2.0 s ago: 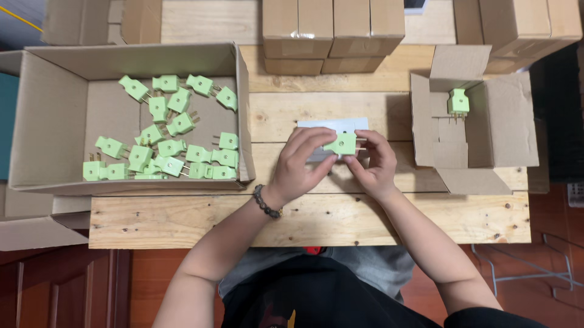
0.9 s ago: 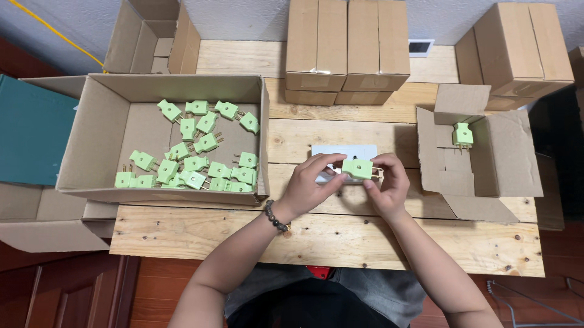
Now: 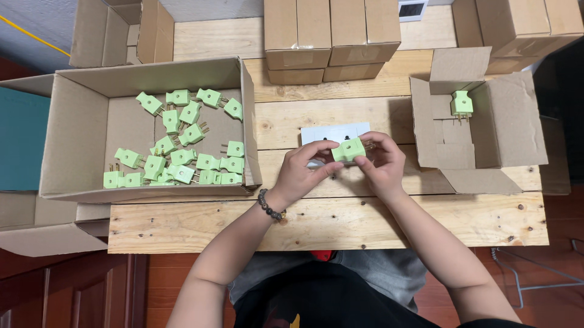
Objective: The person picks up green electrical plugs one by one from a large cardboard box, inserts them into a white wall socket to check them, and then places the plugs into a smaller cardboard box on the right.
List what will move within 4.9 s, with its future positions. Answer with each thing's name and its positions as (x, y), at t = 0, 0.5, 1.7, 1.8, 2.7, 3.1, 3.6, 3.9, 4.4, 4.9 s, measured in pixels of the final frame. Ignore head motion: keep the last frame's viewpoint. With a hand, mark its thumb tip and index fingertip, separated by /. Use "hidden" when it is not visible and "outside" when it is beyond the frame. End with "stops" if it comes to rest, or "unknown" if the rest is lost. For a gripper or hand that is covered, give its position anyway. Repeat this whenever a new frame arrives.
light green two-pin plug: (349, 150) (342, 155) (342, 158) (346, 159) (341, 164) (344, 163) (351, 162) (343, 163) (350, 166) (346, 163)
left hand: (338, 164)/(335, 144) (331, 159)/(339, 141) (341, 168)/(338, 141) (345, 169)/(339, 148) (339, 166)/(343, 149) (339, 162)/(342, 147) (342, 172)/(346, 153) (334, 159)/(342, 145) (342, 170)/(346, 153) (336, 160)/(345, 147)
right hand: (357, 157)/(364, 138) (339, 167)/(350, 144) (339, 168)/(351, 158) (342, 167)/(356, 159) (337, 178)/(347, 156) (340, 177)/(350, 153) (348, 177)/(358, 150) (340, 176)/(352, 154) stops

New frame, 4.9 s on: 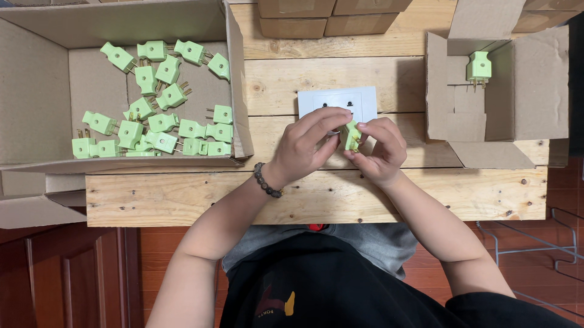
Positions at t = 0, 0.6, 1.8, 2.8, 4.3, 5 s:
light green two-pin plug: (350, 136) (354, 124) (350, 123) (350, 127) stops
left hand: (340, 132)/(352, 118) (335, 127)/(339, 106) (331, 128)/(332, 111) (334, 129)/(337, 112) (334, 132)/(342, 115) (333, 131)/(343, 115)
right hand: (346, 152)/(360, 124) (360, 144)/(376, 116) (354, 137)/(370, 110) (349, 144)/(369, 118) (345, 147)/(363, 122) (345, 147)/(360, 122)

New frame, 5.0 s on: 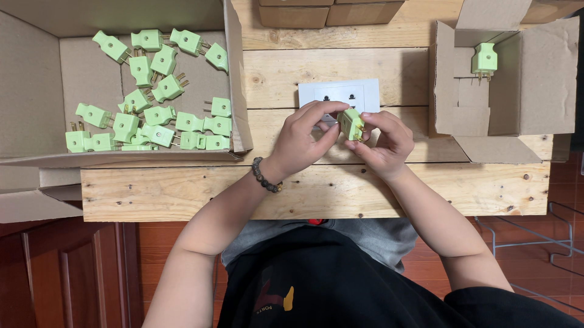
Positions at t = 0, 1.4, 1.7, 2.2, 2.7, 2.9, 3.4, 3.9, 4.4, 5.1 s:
light green two-pin plug: (351, 124) (358, 98) (358, 97) (369, 88) (380, 77) (386, 72) (334, 95) (332, 95) (331, 96) (333, 117)
left hand: (335, 124)/(345, 108) (352, 114)/(347, 83) (353, 111)/(344, 99) (367, 92)/(369, 95) (359, 100)/(361, 88) (395, 94)/(385, 62) (327, 97)/(334, 92) (333, 105)/(340, 88) (339, 110)/(329, 84) (346, 131)/(338, 103)
right hand: (347, 141)/(363, 115) (356, 108)/(370, 75) (341, 120)/(363, 67) (341, 120)/(360, 82) (338, 122)/(355, 84) (339, 120)/(357, 76) (337, 121)/(355, 79) (335, 121)/(353, 76) (337, 121)/(355, 76) (336, 128)/(358, 92)

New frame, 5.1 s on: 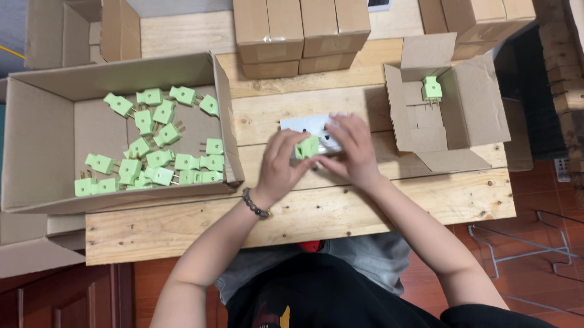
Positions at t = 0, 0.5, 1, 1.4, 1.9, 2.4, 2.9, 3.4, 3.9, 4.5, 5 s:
light green two-pin plug: (307, 148) (339, 141) (436, 86) stops
light green two-pin plug: (168, 135) (168, 135) (168, 135) (168, 135) (168, 135) (168, 135) (168, 135) (242, 141) (336, 150) (329, 146) (323, 143)
left hand: (319, 158)/(309, 135) (317, 171)/(317, 142) (319, 162)/(322, 146) (321, 163)/(324, 150) (321, 166)/(325, 153) (312, 161)/(315, 146) (171, 135)/(149, 133) (152, 116)/(143, 123) (319, 148)/(325, 141) (317, 187)/(319, 163) (327, 148)/(321, 126)
right hand: (311, 157)/(324, 125) (347, 157)/(352, 140) (431, 91)/(444, 91) (429, 97)/(449, 93) (420, 96)/(454, 83) (330, 148)/(337, 140) (333, 126)/(331, 113) (326, 146)/(326, 109) (319, 153)/(317, 115) (330, 125)/(329, 120) (367, 149)/(334, 121)

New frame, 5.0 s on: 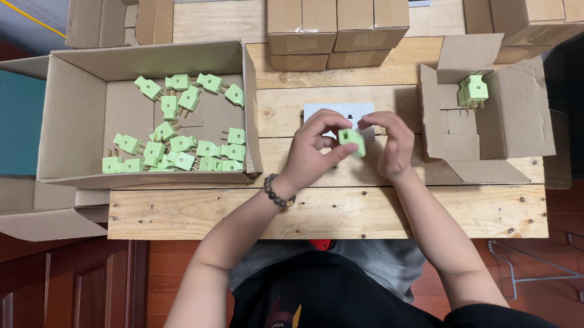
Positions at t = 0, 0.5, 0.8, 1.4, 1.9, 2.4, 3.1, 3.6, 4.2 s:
light green two-pin plug: (351, 141) (355, 139) (359, 142) (349, 142) (342, 148) (340, 148) (340, 156) (331, 146) (337, 149)
left hand: (355, 146)/(350, 123) (341, 142)/(339, 124) (349, 151)/(346, 134) (337, 141)/(344, 124) (330, 155)/(330, 138) (335, 158)/(336, 135) (340, 166)/(340, 141) (337, 160)/(333, 132) (338, 161)/(329, 135)
right hand: (398, 150)/(364, 119) (351, 151)/(368, 128) (356, 156)/(368, 126) (347, 152)/(360, 133) (343, 160)/(351, 134) (341, 161)/(349, 134) (335, 166)/(339, 141) (335, 164)/(347, 130) (343, 157)/(346, 136)

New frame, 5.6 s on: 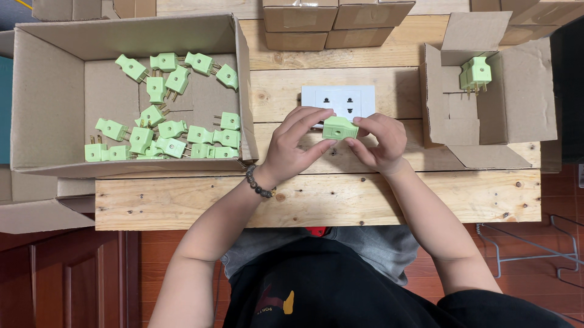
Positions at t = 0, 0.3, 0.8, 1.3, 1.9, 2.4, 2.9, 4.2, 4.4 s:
light green two-pin plug: (339, 128) (338, 129) (338, 127) (336, 129) (336, 141) (339, 124) (335, 129) (340, 130) (342, 127)
left hand: (334, 139)/(333, 110) (331, 139)/(332, 119) (334, 138)/(334, 110) (335, 143)/(329, 113) (342, 151)/(341, 123) (334, 138)/(330, 109) (327, 131)/(331, 122) (332, 140)/(334, 113) (336, 141)/(334, 116)
right hand: (348, 139)/(354, 120) (346, 134)/(352, 119) (348, 136)/(351, 116) (343, 133)/(346, 115) (333, 143)/(332, 124) (348, 131)/(357, 111) (342, 133)/(351, 122) (356, 129)/(354, 141) (364, 122)/(356, 141)

